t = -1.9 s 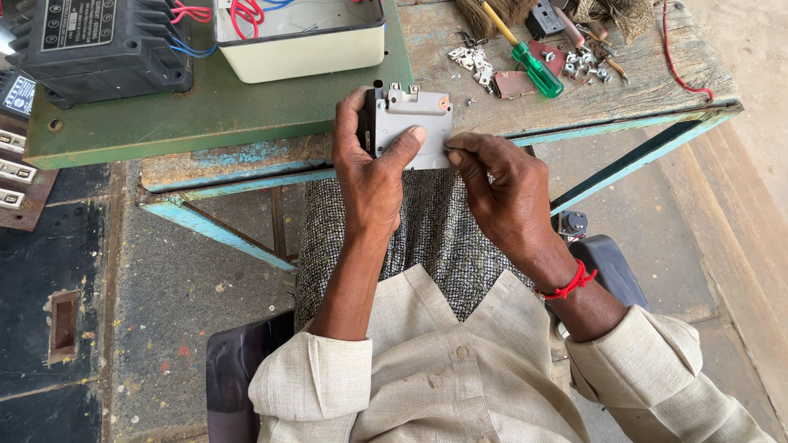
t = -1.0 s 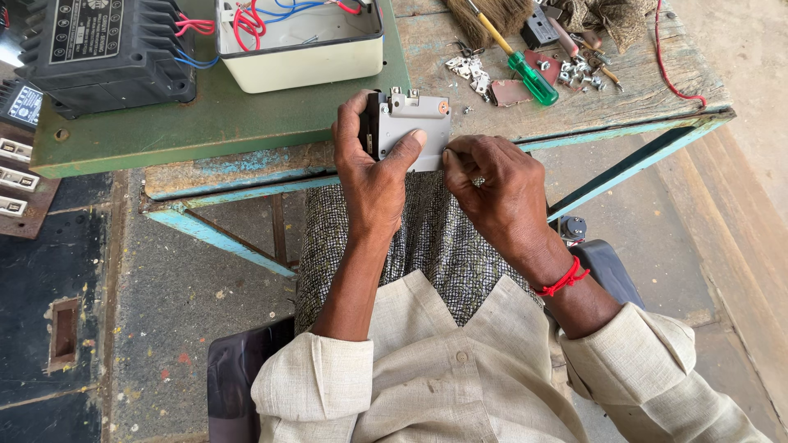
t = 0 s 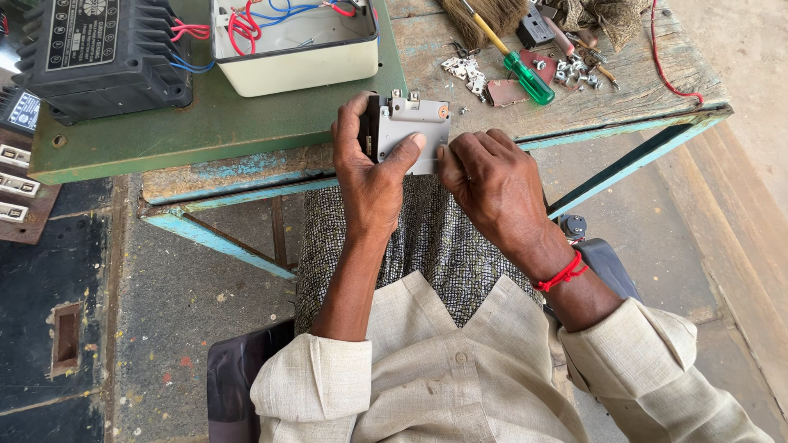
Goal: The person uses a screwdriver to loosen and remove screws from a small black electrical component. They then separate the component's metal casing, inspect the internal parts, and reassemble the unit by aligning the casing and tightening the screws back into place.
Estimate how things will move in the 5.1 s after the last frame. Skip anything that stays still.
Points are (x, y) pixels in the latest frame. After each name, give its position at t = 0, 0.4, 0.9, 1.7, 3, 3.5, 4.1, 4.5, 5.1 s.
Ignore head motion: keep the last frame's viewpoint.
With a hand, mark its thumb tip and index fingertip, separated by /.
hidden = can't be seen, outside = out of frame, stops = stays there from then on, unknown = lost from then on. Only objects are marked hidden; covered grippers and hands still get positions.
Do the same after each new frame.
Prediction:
black and grey electrical component: (409, 133) (411, 132) (409, 128) (416, 121) (453, 78) (445, 63) (451, 44) (454, 39) (458, 38)
left hand: (421, 140)/(380, 99) (423, 141)/(380, 96) (423, 136)/(380, 92) (429, 132)/(380, 81) (456, 102)/(447, 36) (452, 91)/(451, 34) (467, 75)/(454, 12) (467, 77)/(456, 9) (468, 80)/(460, 10)
right hand: (440, 157)/(459, 164) (443, 144)/(466, 151) (440, 137)/(459, 146) (451, 145)/(467, 139) (478, 134)/(479, 121) (496, 100)/(494, 96) (464, 61)/(463, 55) (465, 59)/(463, 45) (468, 56)/(467, 44)

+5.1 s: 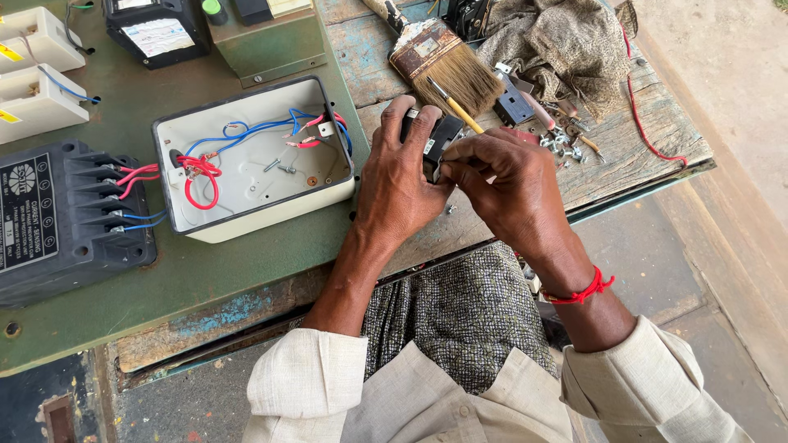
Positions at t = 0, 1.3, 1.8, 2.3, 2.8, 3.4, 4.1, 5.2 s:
right hand: (451, 170)/(449, 157) (451, 167)/(456, 160) (452, 168)/(452, 163) (450, 175)/(454, 160) (450, 166)/(453, 167) (449, 170)/(453, 167) (446, 170)/(454, 167) (444, 159)/(461, 177)

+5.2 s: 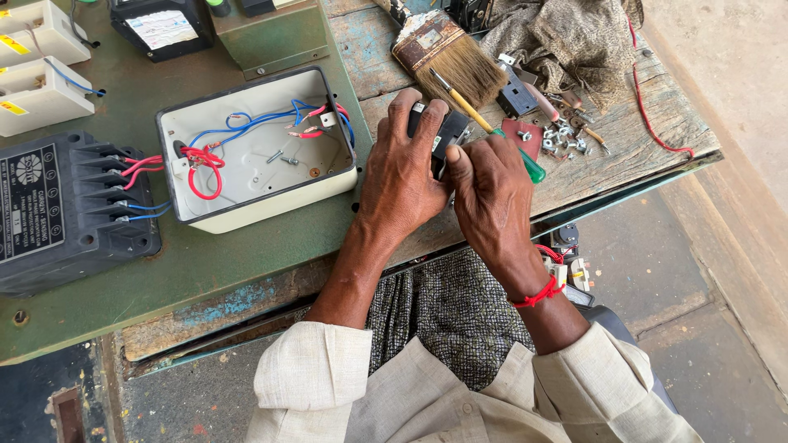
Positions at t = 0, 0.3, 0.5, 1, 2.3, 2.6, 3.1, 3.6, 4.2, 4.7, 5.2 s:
black and grey electrical component: (445, 135) (446, 134) (445, 136) (445, 133) (445, 133) (443, 134) (446, 131) (467, 128) (456, 130) (468, 142) (456, 146)
left hand: (451, 160)/(441, 101) (448, 156)/(442, 98) (450, 164)/(440, 100) (447, 151)/(440, 95) (447, 156)/(439, 98) (448, 156)/(439, 98) (447, 150)/(440, 95) (478, 136)/(436, 80) (454, 134)/(418, 86) (477, 188)/(453, 94) (476, 190)/(448, 96)
right hand: (447, 151)/(465, 169) (448, 143)/(466, 167) (454, 156)/(464, 166) (449, 144)/(463, 162) (452, 150)/(462, 162) (451, 149)/(460, 164) (452, 149)/(459, 156) (512, 135)/(497, 103) (485, 125)/(469, 115) (487, 149)/(481, 94) (462, 162)/(456, 97)

